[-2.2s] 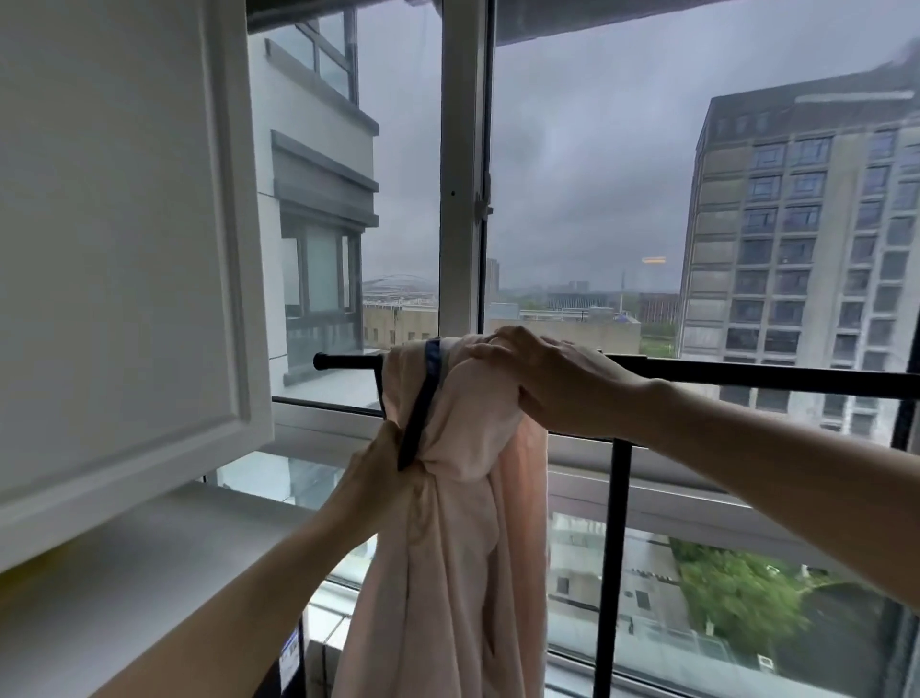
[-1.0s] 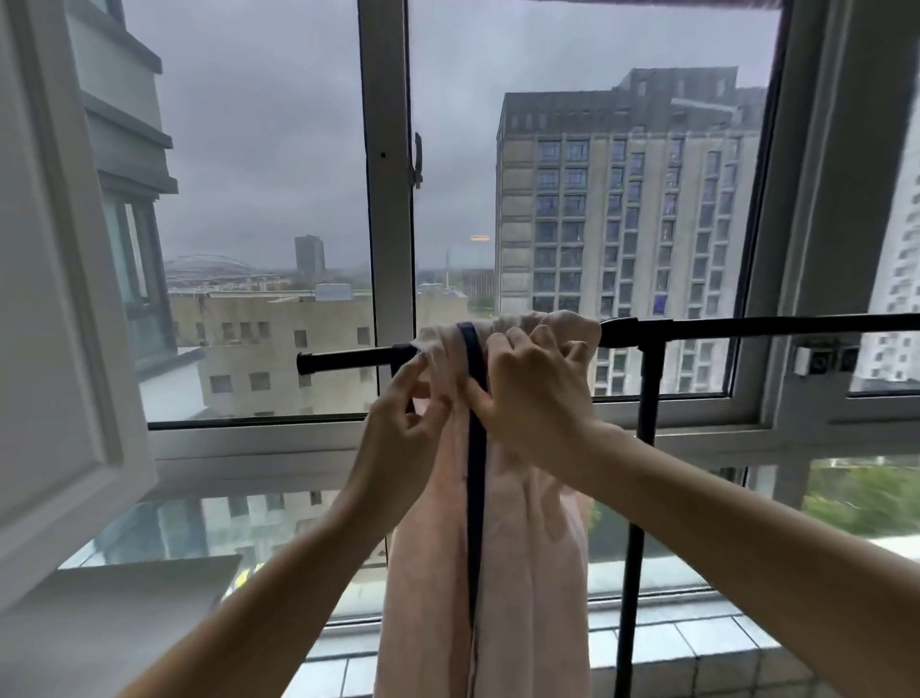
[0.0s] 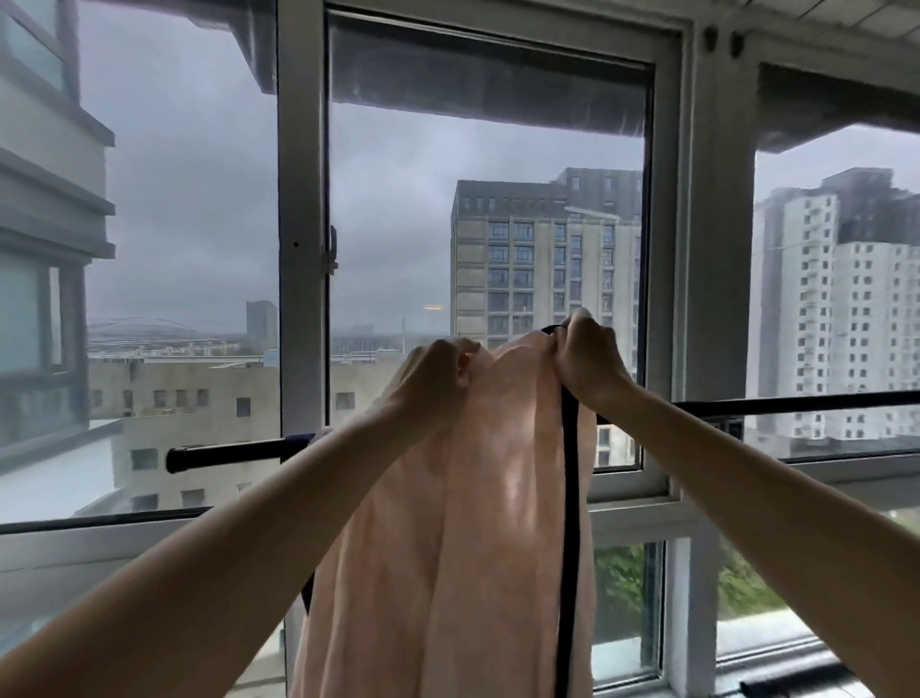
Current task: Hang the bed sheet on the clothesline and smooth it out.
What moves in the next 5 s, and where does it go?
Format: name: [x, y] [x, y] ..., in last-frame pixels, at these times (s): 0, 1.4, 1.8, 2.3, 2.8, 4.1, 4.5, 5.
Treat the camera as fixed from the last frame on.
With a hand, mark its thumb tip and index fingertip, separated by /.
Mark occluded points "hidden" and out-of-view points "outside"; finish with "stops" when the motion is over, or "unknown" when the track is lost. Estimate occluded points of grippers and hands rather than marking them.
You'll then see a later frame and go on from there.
pink bed sheet with navy trim: [460, 533] [463, 573] [467, 577] [462, 578] [488, 552] [450, 530] [432, 552] [431, 552]
left hand: [472, 361]/[486, 347] [323, 418]/[305, 454] [347, 420]/[351, 426] [355, 429]/[360, 409] [357, 438]/[352, 423] [299, 385]/[301, 388] [417, 420]/[421, 416] [420, 422]/[412, 421]
right hand: [558, 326]/[567, 329] [379, 445]/[384, 411] [390, 432]/[418, 392] [417, 449]/[397, 409] [507, 358]/[491, 357] [591, 350]/[578, 352] [500, 420]/[496, 404] [474, 407]/[458, 407]

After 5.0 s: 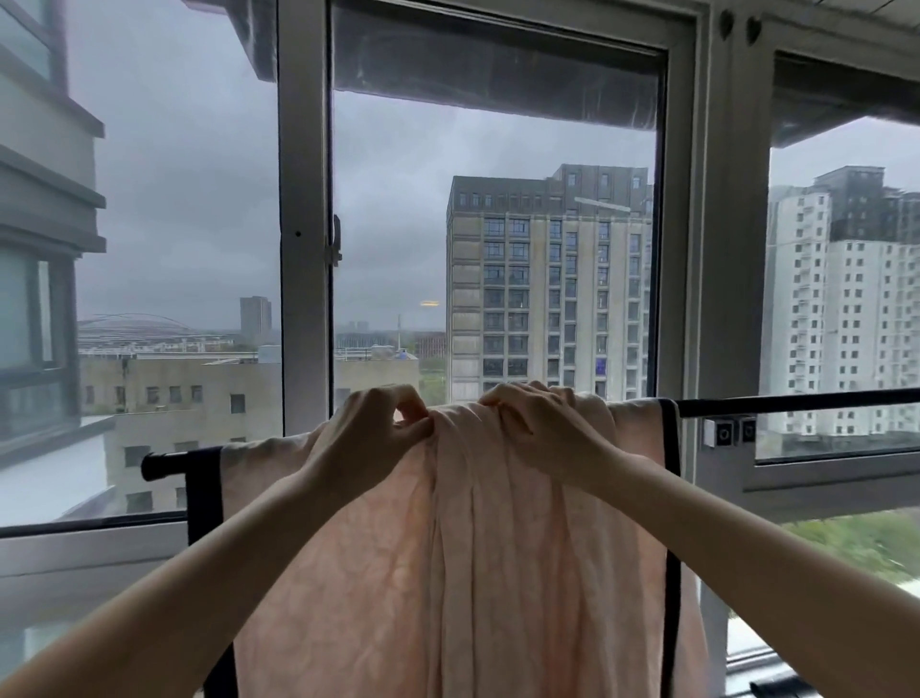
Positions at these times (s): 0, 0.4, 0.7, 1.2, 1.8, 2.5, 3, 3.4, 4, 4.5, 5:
pink bed sheet with navy trim: [453, 561] [456, 563] [463, 563] [473, 549] [475, 561] [494, 557] [477, 557] [476, 558] [475, 571] [461, 572] [429, 569]
left hand: [439, 421]/[430, 420] [436, 426]/[430, 424] [428, 406]/[428, 408] [334, 412]/[338, 420] [370, 402]/[371, 410] [439, 383]/[441, 393] [348, 371]/[348, 377] [365, 440]/[391, 426] [357, 410]/[345, 418] [349, 420]/[351, 431] [359, 417]/[345, 429]
right hand: [495, 406]/[477, 405] [489, 408]/[496, 411] [499, 399]/[518, 400] [614, 378]/[624, 385] [468, 412]/[473, 409] [507, 439]/[497, 399] [572, 374]/[576, 373] [518, 407]/[500, 399] [497, 393]/[497, 394] [525, 397]/[504, 387] [479, 399]/[479, 400]

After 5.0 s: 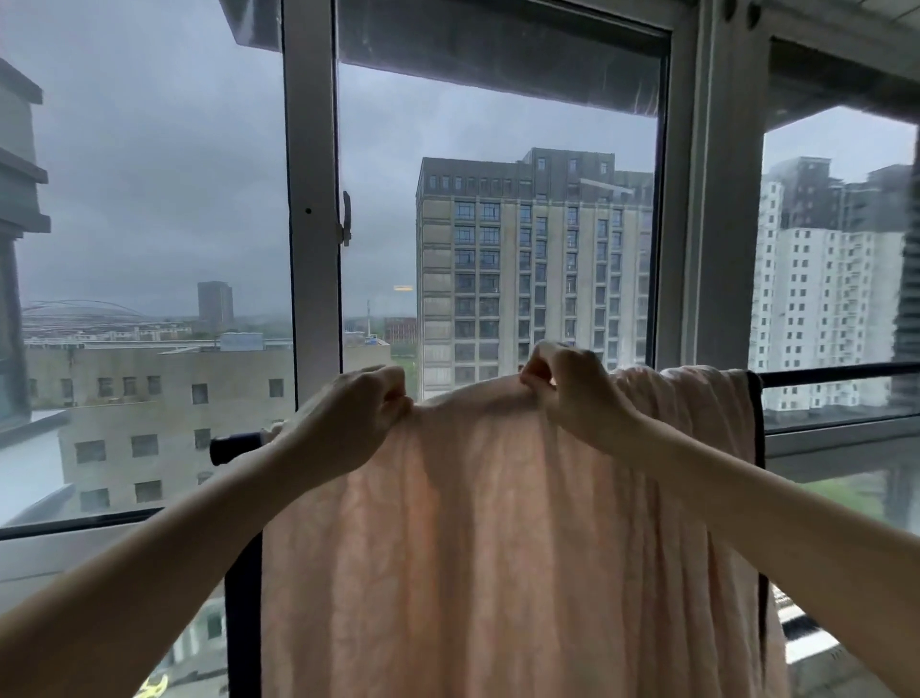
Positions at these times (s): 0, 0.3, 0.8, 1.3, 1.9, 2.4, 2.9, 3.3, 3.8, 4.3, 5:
pink bed sheet with navy trim: [503, 547] [501, 554] [457, 605] [389, 685] [407, 634] outside [421, 669] [458, 656] [465, 671] [447, 683] [470, 671]
left hand: [409, 399]/[396, 411] [416, 374]/[405, 389] [403, 414]/[398, 422] [205, 408]/[277, 444] [299, 483]/[317, 486] [283, 551]/[304, 560] [270, 677]/[295, 683] outside outside outside outside
right hand: [524, 379]/[526, 380] [622, 362]/[623, 365] [501, 433]/[492, 426] [272, 521]/[271, 521] [420, 448]/[419, 421] [393, 569]/[389, 508] outside/[304, 677] outside outside outside outside

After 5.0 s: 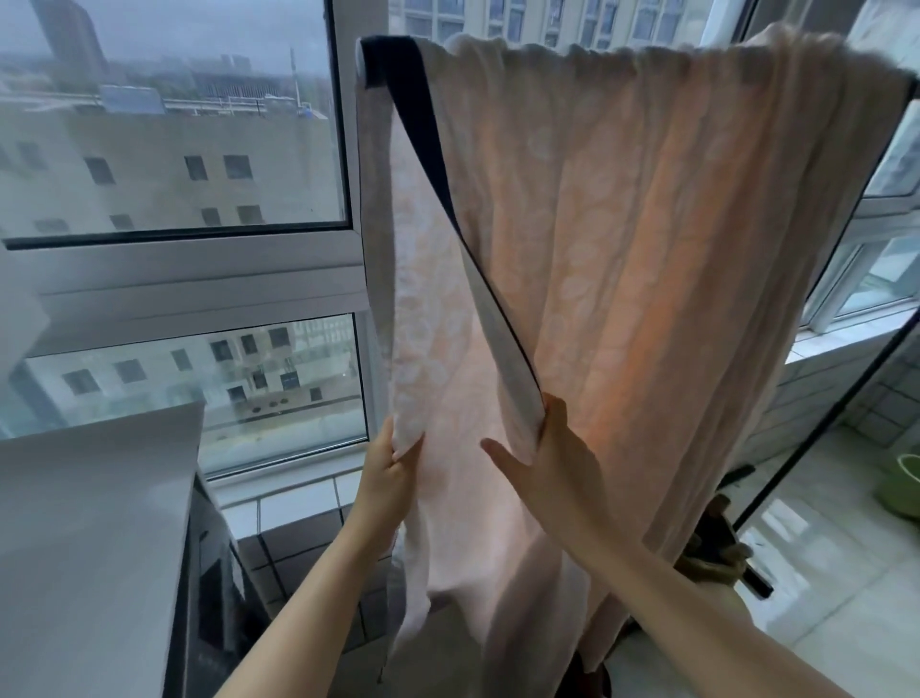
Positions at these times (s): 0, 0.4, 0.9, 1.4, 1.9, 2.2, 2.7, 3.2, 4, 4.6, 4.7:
pink bed sheet with navy trim: [604, 338] [608, 334] [613, 333] [603, 327] [587, 332] [583, 332] [598, 339] [600, 350] [622, 345] [642, 264] [649, 257]
left hand: [432, 419]/[439, 418] [448, 426]/[458, 437] [480, 446]/[458, 419] [418, 527]/[446, 535] [426, 494]/[429, 502] [420, 463]/[424, 472] [423, 462]/[429, 471] [425, 397]/[407, 392] [404, 268]/[412, 262] [389, 113]/[406, 112] [391, 111]/[412, 114]
right hand: [484, 438]/[522, 412] [537, 423]/[544, 423] [518, 431]/[550, 386] [523, 373]/[532, 302] [475, 398]/[487, 330] [467, 446]/[470, 391] [456, 472]/[459, 437] [432, 418]/[466, 401] [445, 324]/[446, 312] [503, 53]/[500, 44] [507, 44]/[507, 43]

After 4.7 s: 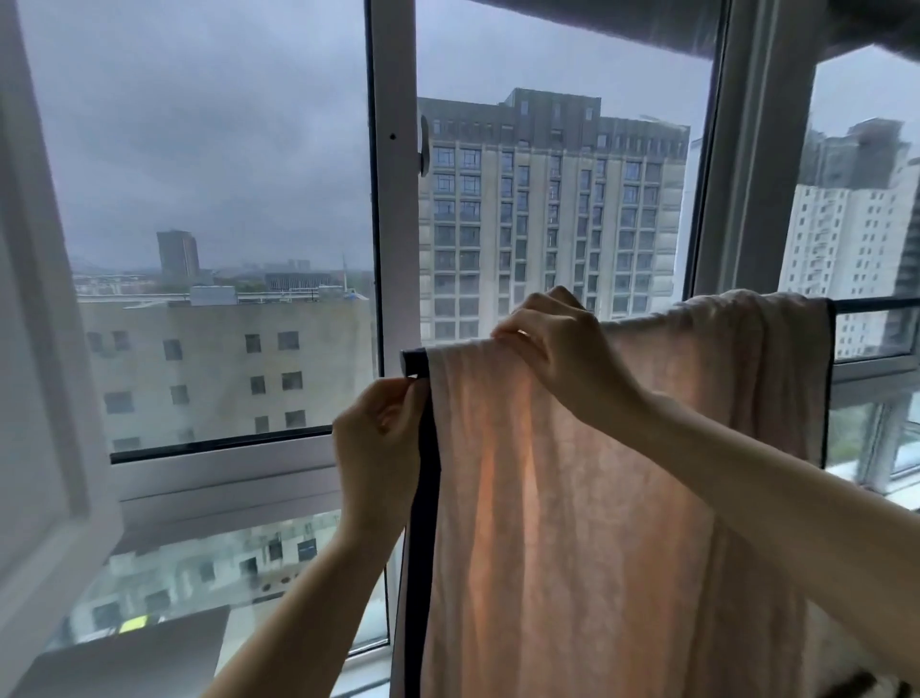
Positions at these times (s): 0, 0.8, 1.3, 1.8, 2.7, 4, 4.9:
pink bed sheet with navy trim: [611, 518] [630, 475] [642, 462] [618, 428] [656, 412] [673, 403] [678, 404]
left hand: [419, 385]/[434, 390] [437, 387]/[427, 394] [593, 326]/[593, 326] [511, 326]/[520, 328] [615, 326]/[609, 322] [627, 324]/[620, 326] [637, 325]/[627, 335]
right hand: [499, 337]/[499, 332] [620, 323]/[616, 317] [626, 322]/[617, 317] [634, 303]/[622, 317] [674, 320]/[659, 308] [701, 285]/[688, 274] [694, 292]/[681, 293]

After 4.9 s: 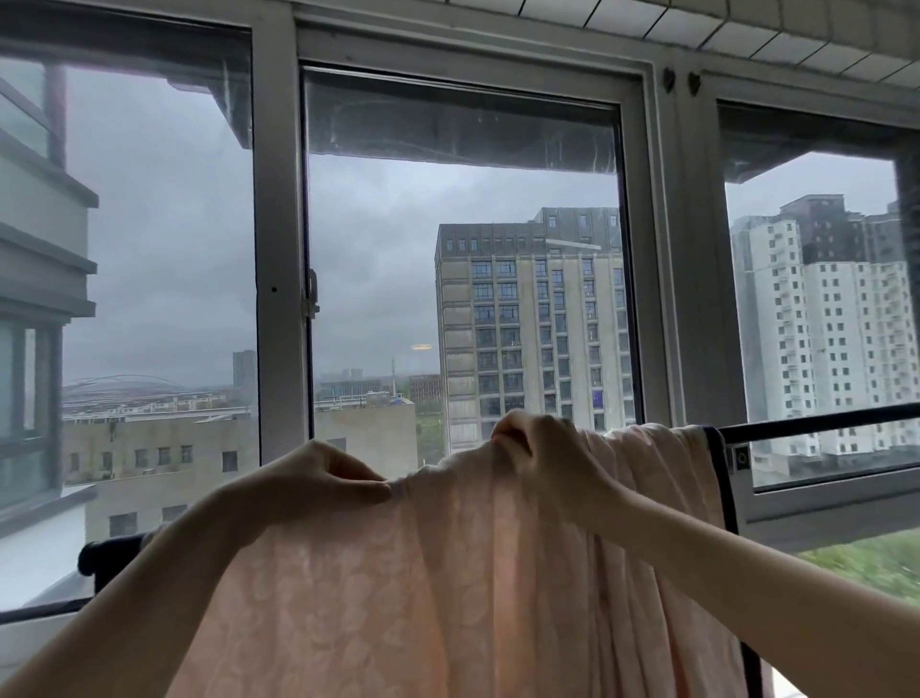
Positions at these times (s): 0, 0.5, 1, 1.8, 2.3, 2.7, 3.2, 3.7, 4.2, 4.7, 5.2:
pink bed sheet with navy trim: [460, 583] [478, 577] [461, 577] [494, 552] [506, 556] [527, 548] [551, 551] [566, 551] [565, 542] [572, 536] [566, 518]
left hand: [398, 486]/[400, 495] [404, 473]/[385, 504] [399, 450]/[404, 453] [508, 454]/[490, 457] [503, 462]/[486, 465] [556, 449]/[549, 441] [556, 451]/[546, 452] [558, 451]/[551, 453] [540, 440]/[510, 456] [520, 431]/[513, 452] [509, 400]/[504, 416]
right hand: [496, 436]/[488, 437] [571, 411]/[566, 412] [555, 436]/[543, 437] [596, 447]/[586, 437] [638, 444]/[621, 432] [608, 460]/[598, 430] [686, 454]/[673, 425] [594, 451]/[581, 436] [693, 417]/[684, 424] [669, 439]/[660, 420] [663, 392]/[663, 391]

